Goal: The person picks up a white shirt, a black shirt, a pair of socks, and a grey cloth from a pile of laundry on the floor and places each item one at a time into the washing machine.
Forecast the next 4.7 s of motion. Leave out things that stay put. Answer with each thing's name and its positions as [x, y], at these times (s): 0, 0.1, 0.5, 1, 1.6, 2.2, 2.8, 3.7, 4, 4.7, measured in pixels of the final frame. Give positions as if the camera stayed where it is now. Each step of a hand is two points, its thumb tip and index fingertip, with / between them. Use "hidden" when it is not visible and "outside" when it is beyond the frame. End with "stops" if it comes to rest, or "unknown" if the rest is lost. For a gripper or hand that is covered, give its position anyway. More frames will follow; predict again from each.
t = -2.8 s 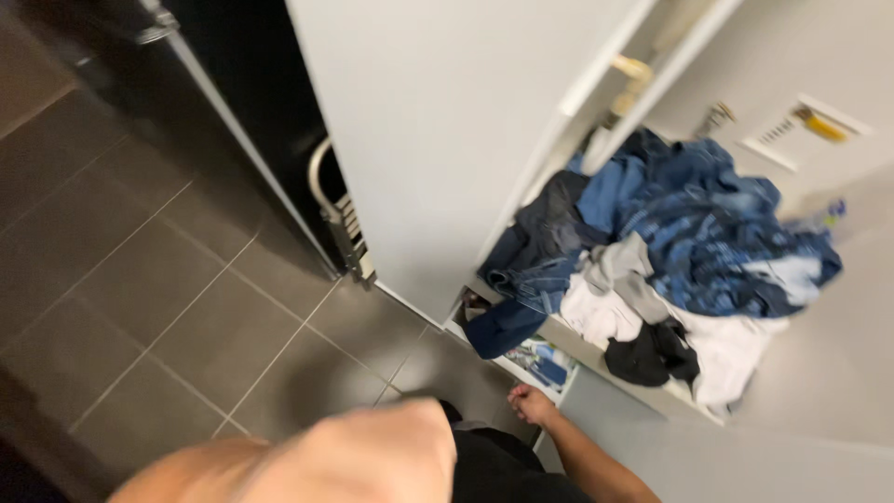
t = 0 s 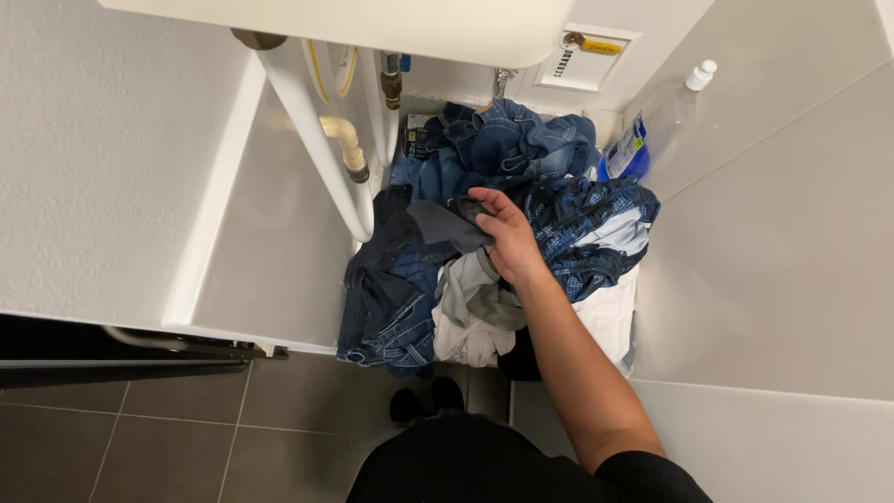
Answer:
light grey sock: [471, 284] [471, 284] [471, 284] [471, 284] [471, 284] [517, 234] [424, 264] [434, 287] [406, 313] [291, 448]
dark grey sock: [447, 224] [447, 228] [457, 242] [452, 244] [454, 260] [417, 258] [427, 306] [389, 272] stops
olive grey sock: [496, 307] [496, 307] [496, 307] [496, 307] [496, 307] [522, 258] [453, 280] [428, 260] stops
right hand: [478, 220]/[472, 190] [463, 231]/[462, 197] [477, 229]/[476, 221] [497, 230]/[503, 222] [472, 269]/[466, 245] [547, 237]/[543, 222] [436, 295]/[446, 235] [438, 279]/[438, 275] [399, 335]/[409, 321] [271, 436]/[255, 425]

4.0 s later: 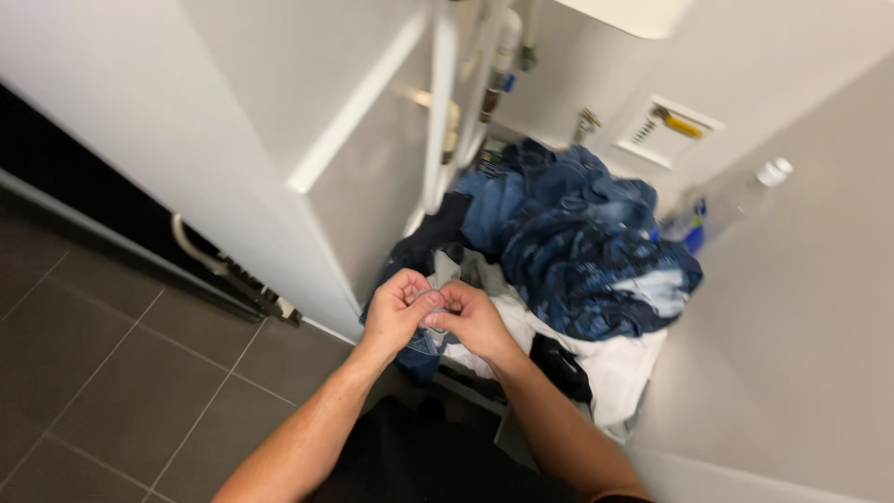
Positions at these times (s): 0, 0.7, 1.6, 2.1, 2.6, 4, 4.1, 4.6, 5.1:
light grey sock: [434, 305] [288, 393] outside outside outside outside outside outside outside
left hand: [438, 294]/[428, 291] [313, 408]/[304, 428] outside outside outside outside outside outside outside
right hand: [423, 321]/[435, 311] [281, 368]/[272, 353] outside outside outside outside outside outside outside

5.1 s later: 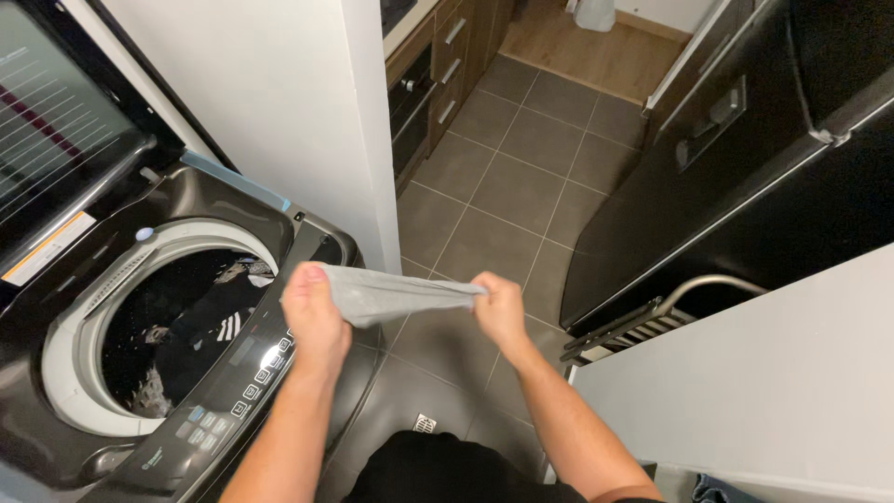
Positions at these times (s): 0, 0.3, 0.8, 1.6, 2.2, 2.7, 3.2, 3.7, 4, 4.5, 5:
light grey sock: [391, 295] [421, 285] [434, 300] [430, 311] [348, 291] [224, 298] [187, 318] [230, 340] [230, 340] [230, 340] hidden
left hand: [310, 264]/[330, 282] [331, 265]/[346, 277] [367, 285]/[369, 296] [408, 275]/[418, 269] [264, 307]/[262, 292] [155, 346]/[125, 327] [108, 373]/[85, 362] [134, 355]/[115, 355] [141, 321]/[108, 306] [367, 369]/[371, 357] [381, 416]/[372, 418]
right hand: [483, 297]/[467, 297] [505, 257]/[507, 256] [486, 275]/[477, 272] [439, 335]/[424, 317] [407, 267]/[398, 258] [268, 260]/[243, 237] [218, 266]/[183, 253] [214, 274]/[191, 243] [193, 259]/[165, 237] [396, 359]/[386, 352] [536, 473]/[539, 486]

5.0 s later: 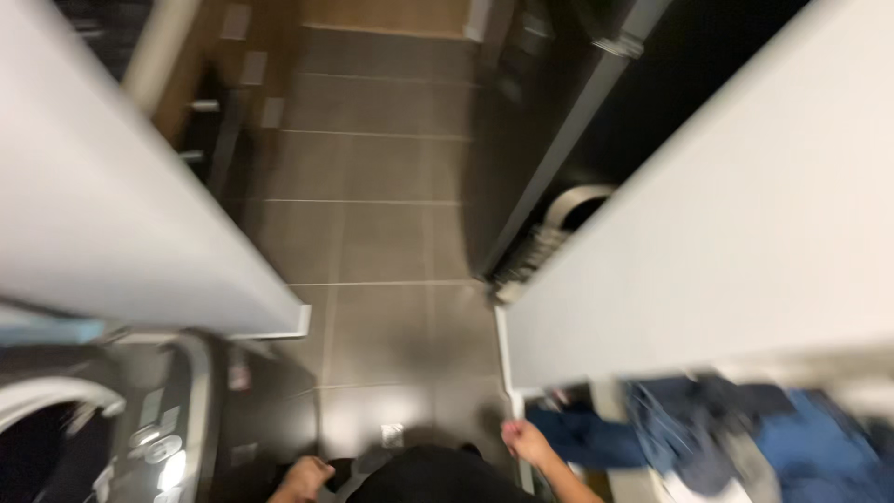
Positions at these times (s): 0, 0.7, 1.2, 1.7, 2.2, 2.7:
dark grey sock: [705, 440] [705, 440] [731, 454] [799, 498] [831, 492] [800, 479]
left hand: [338, 472]/[330, 477] [481, 398]/[474, 394] [587, 443]/[581, 444] [808, 497]/[831, 489] [860, 485]/[829, 473] [805, 440]/[803, 424]
right hand: [503, 438]/[510, 449] [736, 448]/[754, 436] [766, 470]/[770, 467] outside outside [865, 494]/[851, 484]

